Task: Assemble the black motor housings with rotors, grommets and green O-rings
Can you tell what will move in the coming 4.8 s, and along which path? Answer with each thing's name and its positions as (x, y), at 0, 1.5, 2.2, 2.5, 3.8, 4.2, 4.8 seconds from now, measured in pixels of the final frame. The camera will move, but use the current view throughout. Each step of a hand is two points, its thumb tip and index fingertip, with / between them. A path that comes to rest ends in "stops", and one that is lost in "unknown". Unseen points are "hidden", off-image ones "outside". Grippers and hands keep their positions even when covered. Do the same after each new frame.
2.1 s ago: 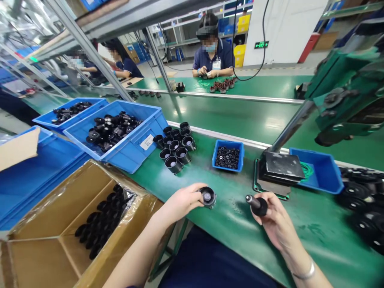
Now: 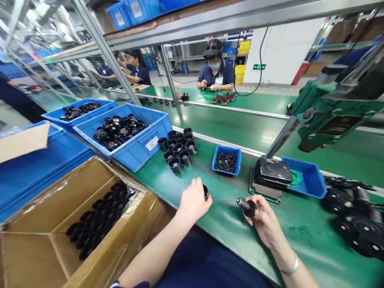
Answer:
black motor housing: (205, 193) hidden hidden (209, 195) (246, 213) stops
rotor with black impeller: (247, 207) hidden hidden (262, 222) (252, 212) (251, 213) (248, 214)

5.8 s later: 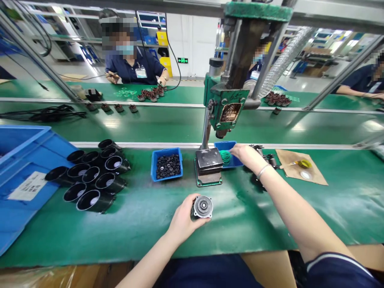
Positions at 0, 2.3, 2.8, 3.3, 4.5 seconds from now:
black motor housing: (202, 208) (263, 193) (240, 210) (211, 214) (185, 173)
rotor with black impeller: (203, 206) (266, 190) (243, 209) (212, 212) (186, 169)
small blue bin of black grommets: (167, 165) (167, 165) (170, 164) (183, 153) (185, 149)
green O-ring: hidden (265, 191) (240, 212) (210, 216) (186, 171)
left hand: (207, 219)/(200, 196) (131, 190)/(133, 180) (162, 163)/(160, 154) (174, 152)/(174, 142) (187, 177)/(186, 163)

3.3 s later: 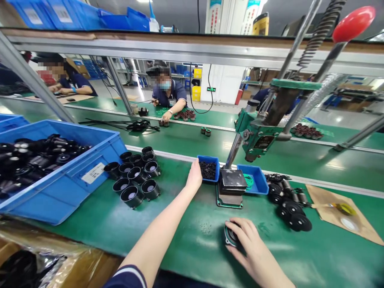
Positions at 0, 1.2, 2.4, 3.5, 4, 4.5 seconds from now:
black motor housing: (233, 236) (209, 188) stops
rotor with black impeller: (234, 234) (210, 184) stops
rotor with black impeller: hidden (307, 221) (351, 238) (218, 223) stops
green O-ring: (231, 238) (209, 187) (212, 185) stops
left hand: (200, 166)/(201, 157) (209, 193)/(210, 179) (224, 234)/(226, 215) (219, 228)/(219, 223) (210, 172)/(208, 170) unknown
right hand: (231, 243)/(226, 224) (309, 230)/(303, 210) (354, 234)/(352, 240) (226, 232)/(224, 222) (228, 232)/(226, 221) (226, 227)/(228, 220)

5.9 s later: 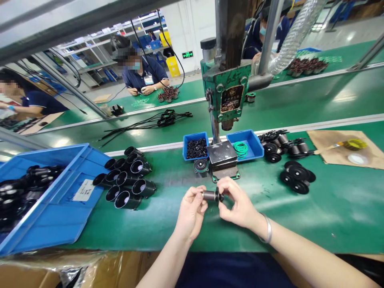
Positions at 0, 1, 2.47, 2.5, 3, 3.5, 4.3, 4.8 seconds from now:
black motor housing: (143, 189) (143, 189) (199, 211) (202, 213) (207, 207) (213, 204) (222, 201) (222, 201)
rotor with black impeller: (212, 196) (219, 193) (215, 210) (217, 210) hidden hidden (223, 199) (222, 199)
small black grommet: (202, 195) (211, 192) hidden hidden hidden hidden hidden hidden
left hand: (201, 191)/(200, 195) (201, 194)/(197, 182) (197, 205)/(198, 200) (198, 205)/(199, 200) (216, 214)/(212, 190) unknown
right hand: (223, 204)/(220, 199) (227, 199)/(228, 194) (214, 215)/(218, 206) (214, 215)/(218, 206) (213, 207)/(208, 202) (187, 213)/(179, 195) (241, 148)/(244, 147) (239, 142)/(243, 140)

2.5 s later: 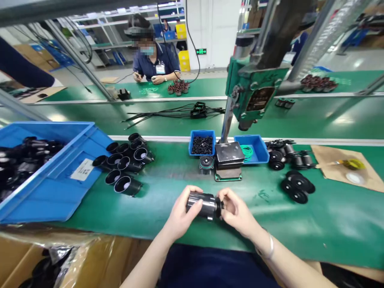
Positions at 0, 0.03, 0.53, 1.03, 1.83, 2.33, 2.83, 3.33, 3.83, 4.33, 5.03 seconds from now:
black motor housing: (202, 205) (204, 207) (208, 202) (214, 201) (223, 199) (223, 199) (225, 198) (225, 199) (227, 200) (192, 164) (194, 162)
rotor with black impeller: (219, 206) (220, 207) hidden hidden (224, 197) (223, 197) (226, 196) (226, 197) (227, 198) (192, 160) (193, 159)
rotor with black impeller: hidden hidden hidden hidden hidden hidden hidden hidden hidden (297, 193) (291, 186)
green O-ring: hidden hidden hidden hidden hidden (248, 148) (228, 190) (226, 199) (227, 200) (192, 162) (193, 161)
left hand: (202, 199)/(202, 195) (203, 199)/(203, 195) (217, 211)/(214, 187) unknown
right hand: (216, 211)/(221, 203) (216, 211)/(220, 203) (217, 203)/(212, 198) (191, 205)/(184, 187) (247, 151)/(249, 150) (246, 144)/(250, 143) (241, 193)/(237, 192) (232, 214)/(233, 202) (250, 195)/(249, 193) (290, 193)/(296, 181) (290, 192)/(297, 181)

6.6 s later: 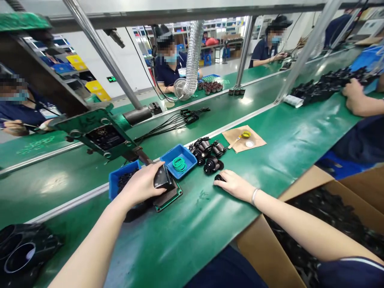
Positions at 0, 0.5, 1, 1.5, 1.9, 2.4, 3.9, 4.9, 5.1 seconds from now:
rotor with black impeller: (220, 178) (219, 178) (219, 179) (201, 190) (167, 215) (145, 244) (157, 233) (159, 222) (157, 222)
left hand: (164, 186)/(166, 164) (166, 186)/(165, 162) (166, 186)/(164, 162) (168, 190)/(162, 163) (166, 235)/(160, 215) (144, 253)/(146, 241) (123, 183)/(124, 182) (148, 229)/(146, 227) (145, 228)/(146, 216)
right hand: (220, 184)/(214, 183) (220, 184)/(215, 183) (221, 185)/(215, 184) (202, 196)/(197, 188) (170, 223)/(168, 206) (159, 241)/(153, 230) (171, 232)/(164, 225) (171, 227)/(165, 219) (170, 226)/(166, 217)

